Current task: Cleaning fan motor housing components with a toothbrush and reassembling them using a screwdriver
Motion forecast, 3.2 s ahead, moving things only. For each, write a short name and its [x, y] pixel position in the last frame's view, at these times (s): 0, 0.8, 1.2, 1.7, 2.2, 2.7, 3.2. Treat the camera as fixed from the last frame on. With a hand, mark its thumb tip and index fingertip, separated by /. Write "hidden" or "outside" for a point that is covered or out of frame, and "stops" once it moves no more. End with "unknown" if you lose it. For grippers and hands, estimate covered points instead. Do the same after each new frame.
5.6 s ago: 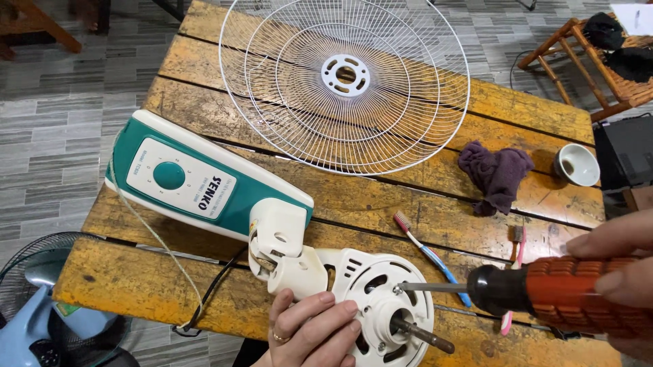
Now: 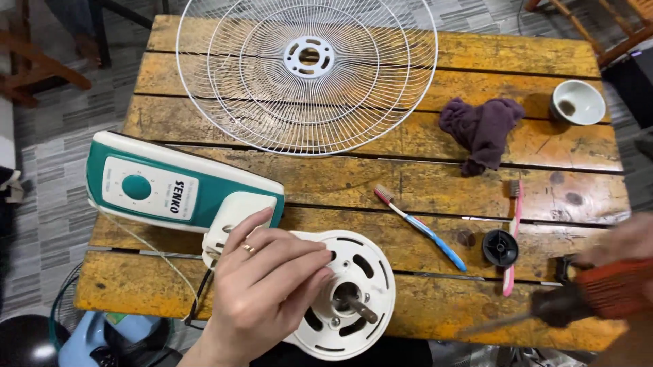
white and teal Senko fan body with motor housing: [240, 219] [233, 234] [245, 226] [239, 230] [247, 218] stops
screwdriver with red and black handle: [566, 303] [456, 354] outside outside hidden hidden hidden
left hand: [329, 270]/[327, 262] [244, 300]/[201, 236] [257, 262]/[268, 238] [255, 248]/[279, 229] [200, 222]/[201, 216] [207, 210]/[203, 199] [206, 201]/[188, 188]
right hand: [606, 282]/[597, 268] [361, 219]/[380, 221] [391, 288]/[387, 248] [369, 306]/[371, 262] [348, 220]/[362, 225] [355, 209]/[352, 199] [390, 287]/[375, 241]

